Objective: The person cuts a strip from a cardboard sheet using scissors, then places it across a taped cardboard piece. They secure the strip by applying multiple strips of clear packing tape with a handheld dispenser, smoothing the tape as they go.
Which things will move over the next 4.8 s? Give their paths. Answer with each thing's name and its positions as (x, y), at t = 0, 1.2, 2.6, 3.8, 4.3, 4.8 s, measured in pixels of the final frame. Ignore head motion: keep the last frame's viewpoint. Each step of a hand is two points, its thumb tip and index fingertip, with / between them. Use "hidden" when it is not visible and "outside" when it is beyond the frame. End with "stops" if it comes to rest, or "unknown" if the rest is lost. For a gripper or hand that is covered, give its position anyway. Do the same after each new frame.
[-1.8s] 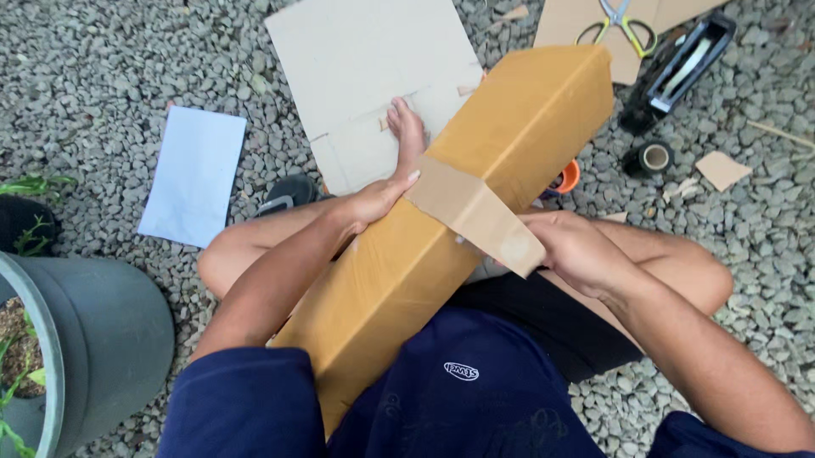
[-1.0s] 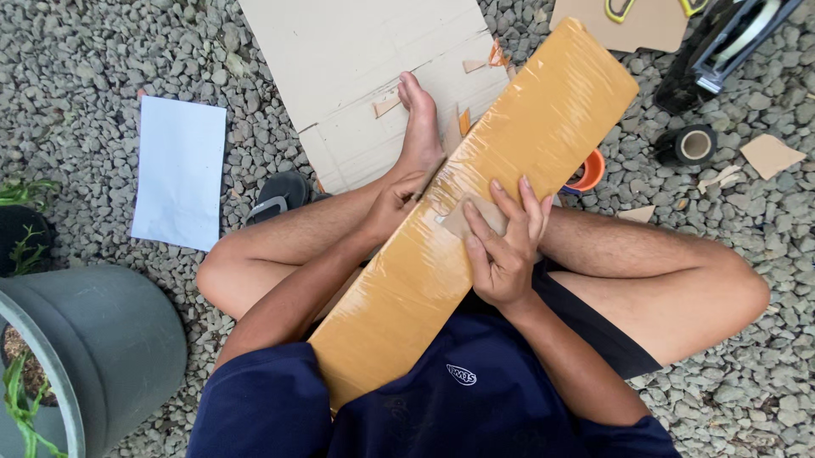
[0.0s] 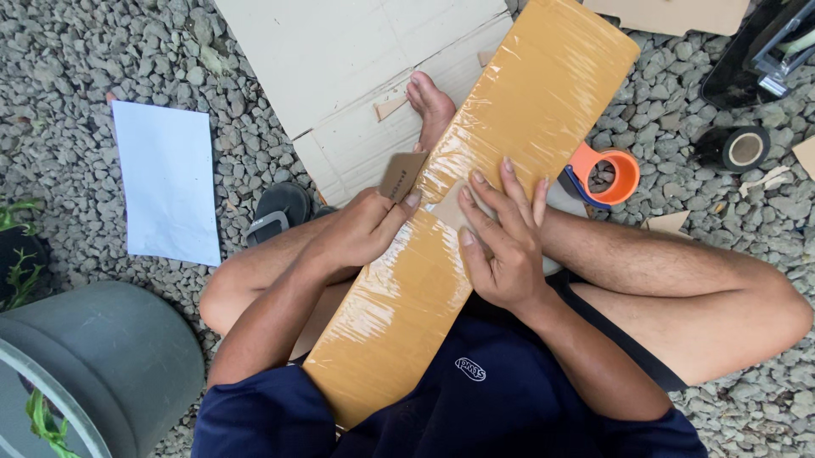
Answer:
long cardboard package wrapped in brown tape: (461, 210) (466, 199) (468, 207) (475, 226) stops
tan cardboard strip: (448, 206) (456, 199) (476, 208) (486, 213) stops
left hand: (418, 199)/(424, 201) (438, 230)/(442, 153) (459, 212)/(427, 124) (473, 212)/(448, 110) (479, 220)/(470, 129) (475, 221)/(464, 155)
right hand: (466, 232)/(461, 194) (462, 229)/(491, 190) (501, 229)/(506, 199) (507, 224)/(514, 198) stops

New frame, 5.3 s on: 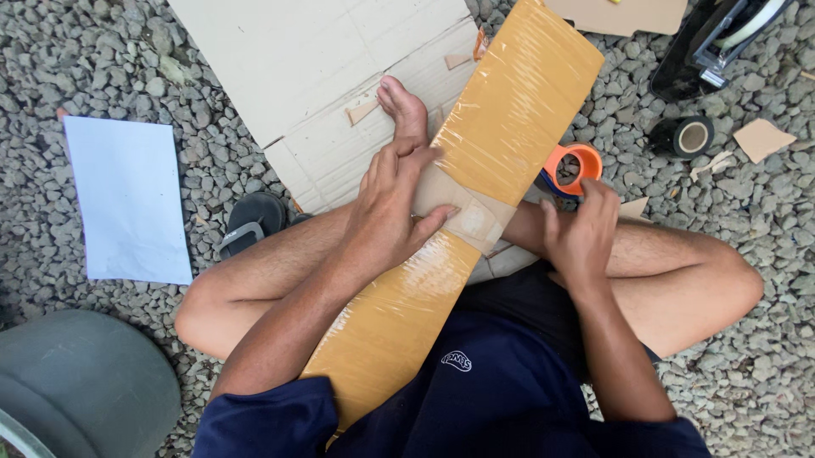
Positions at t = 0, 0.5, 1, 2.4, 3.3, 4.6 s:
long cardboard package wrapped in brown tape: (452, 219) (452, 214) (455, 218) (433, 220) (423, 219) (417, 220)
tan cardboard strip: (463, 211) (463, 208) (466, 208) (438, 185) (433, 180) hidden
orange and blue handheld tape dispenser: (569, 172) (575, 167) (638, 217) (504, 200) (488, 191) (479, 185)
left hand: (449, 213)/(435, 150) (452, 212)/(424, 143) (456, 211)/(431, 159) (428, 175)/(434, 173) (423, 170)/(414, 182) (391, 157)/(380, 100)
right hand: (545, 204)/(583, 179) (548, 186)/(572, 176) (617, 274)/(631, 223) (513, 251)/(506, 212) (503, 244)/(502, 202) (491, 237)/(496, 200)

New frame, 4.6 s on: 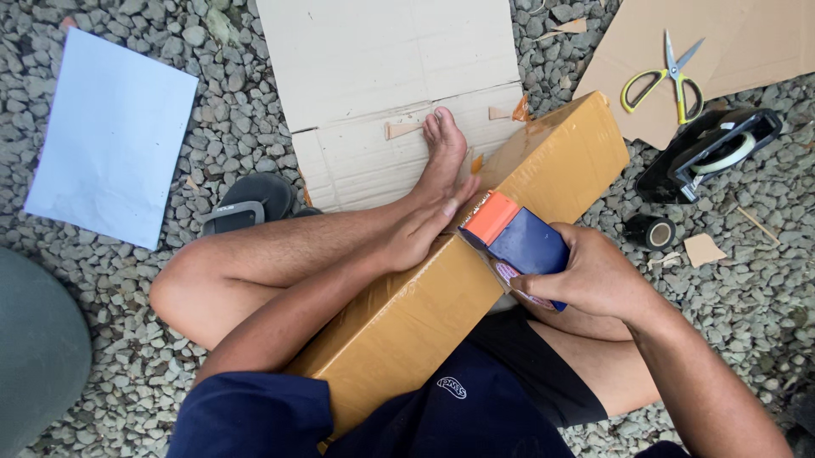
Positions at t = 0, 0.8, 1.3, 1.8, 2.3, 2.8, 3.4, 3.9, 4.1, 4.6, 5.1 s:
long cardboard package wrapped in brown tape: (458, 254) (465, 249) (469, 256) (482, 271) (480, 267) (482, 269) (481, 257) (429, 230) (403, 216) (411, 212) (424, 213)
tan cardboard strip: hidden hidden (470, 241) (485, 253) (494, 263) (503, 273) (497, 253) (449, 208) (419, 189) hidden hidden
orange and blue handheld tape dispenser: (516, 238) (510, 246) (527, 273) (531, 296) (526, 297) (529, 321) (511, 299) (496, 266) (478, 238) (456, 202) (461, 212)
left hand: (454, 194)/(454, 142) (460, 217)/(501, 190) (475, 215)/(495, 209) (479, 242)/(503, 215) (488, 264)/(511, 229) (484, 266)/(507, 231) (483, 242)/(486, 165) (442, 199)/(434, 150) (407, 174)/(413, 148) (412, 186)/(425, 150) (408, 218)/(450, 157)
right hand: (519, 285)/(523, 254) (515, 291)/(522, 271) (526, 317)/(536, 292) (532, 337)/(529, 276) (528, 339)/(539, 314) (532, 359)/(545, 323) (511, 329)/(519, 309) (495, 300)/(502, 274) (480, 278)/(494, 251) (459, 245)/(475, 209) (460, 250)/(471, 218)

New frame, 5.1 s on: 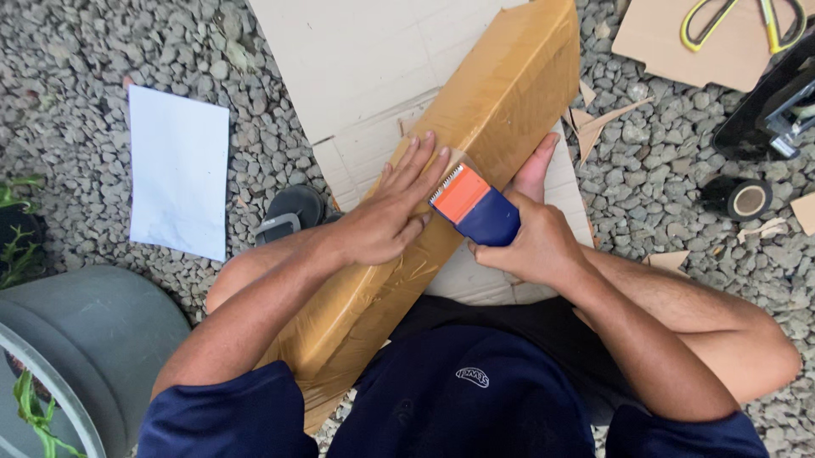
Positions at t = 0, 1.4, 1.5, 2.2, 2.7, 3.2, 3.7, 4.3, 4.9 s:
long cardboard package wrapped in brown tape: (430, 214) (432, 218) (428, 218) (416, 219) (419, 217) (419, 223) (413, 226) (447, 182) (444, 153)
tan cardboard strip: hidden (451, 182) (448, 179) (438, 169) (447, 159) (438, 171) (434, 171) (486, 113) (473, 76)
orange and blue handheld tape dispenser: (475, 206) (488, 216) (487, 215) (487, 217) (487, 219) (491, 220) (485, 220) (528, 164) (509, 109)
left hand: (417, 219)/(449, 150) (431, 222)/(450, 154) (435, 225)/(439, 147) (440, 200)/(414, 127) (466, 188)/(423, 108) (443, 215)/(391, 130) (416, 217)/(405, 145) (446, 134)/(468, 117) (432, 103)/(419, 66)
right hand: (475, 248)/(489, 211) (488, 257)/(513, 240) (484, 256)/(507, 227) (484, 255)/(502, 183) (487, 254)/(502, 185) (486, 255)/(502, 188) (481, 256)/(498, 185) (516, 201)/(544, 134) (495, 139)/(535, 90)

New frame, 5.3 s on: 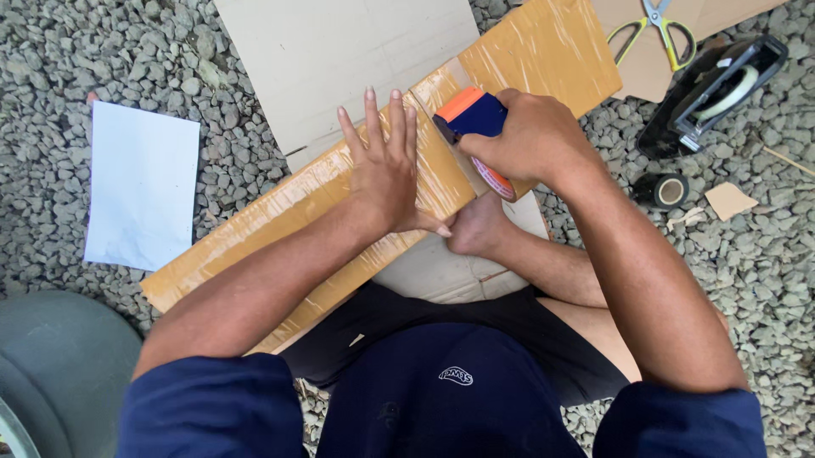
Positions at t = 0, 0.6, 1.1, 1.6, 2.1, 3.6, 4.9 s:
long cardboard package wrapped in brown tape: (401, 172) (407, 174) (399, 124) (428, 120) (429, 121) (379, 44) (360, 18)
tan cardboard strip: (446, 102) (454, 111) (426, 140) (448, 120) (477, 84) outside outside
orange and blue handheld tape dispenser: (474, 123) (491, 154) (438, 111) (452, 106) (498, 166) outside (446, 66)
left hand: (443, 238)/(407, 110) (453, 232)/(431, 139) (401, 221)/(389, 114) (434, 196)/(410, 103) (465, 183)/(432, 89) outside (410, 51)/outside
right hand: (466, 148)/(501, 113) (483, 176)/(509, 138) (429, 124)/(456, 86) (436, 130)/(480, 74) (479, 190)/(526, 130) outside (437, 84)/(468, 45)

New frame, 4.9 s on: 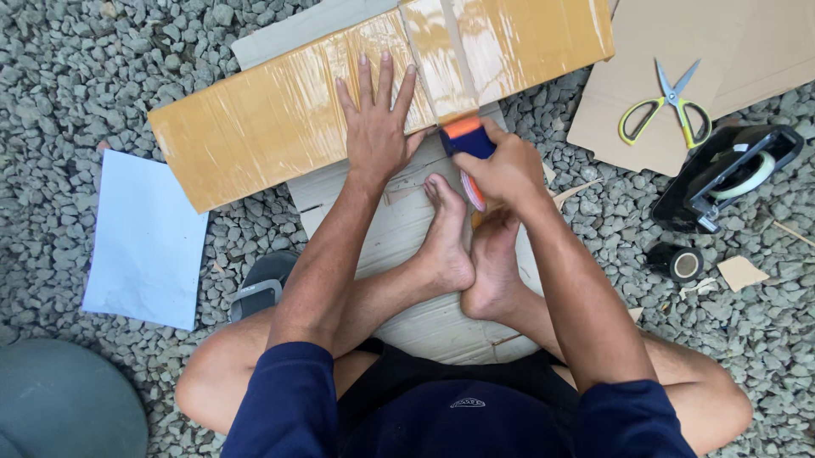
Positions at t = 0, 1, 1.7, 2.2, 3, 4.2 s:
long cardboard package wrapped in brown tape: (382, 87) (417, 143) (420, 146) (420, 146) (420, 146) (384, 90)
tan cardboard strip: (439, 61) (463, 127) (467, 126) (467, 126) (467, 126) hidden
orange and blue handheld tape dispenser: (469, 144) (527, 259) (490, 311) (455, 194) (451, 178) (403, 40)
left hand: (434, 129)/(414, 57) (430, 172)/(414, 122) (468, 269)/(469, 266) (433, 98)/(425, 105) (433, 100)/(424, 68) (405, 140)/(362, 57)
right hand: (460, 163)/(490, 123) (508, 282)/(547, 242) (472, 330)/(518, 293) (438, 223)/(481, 177) (433, 205)/(473, 165) (386, 42)/(422, 28)

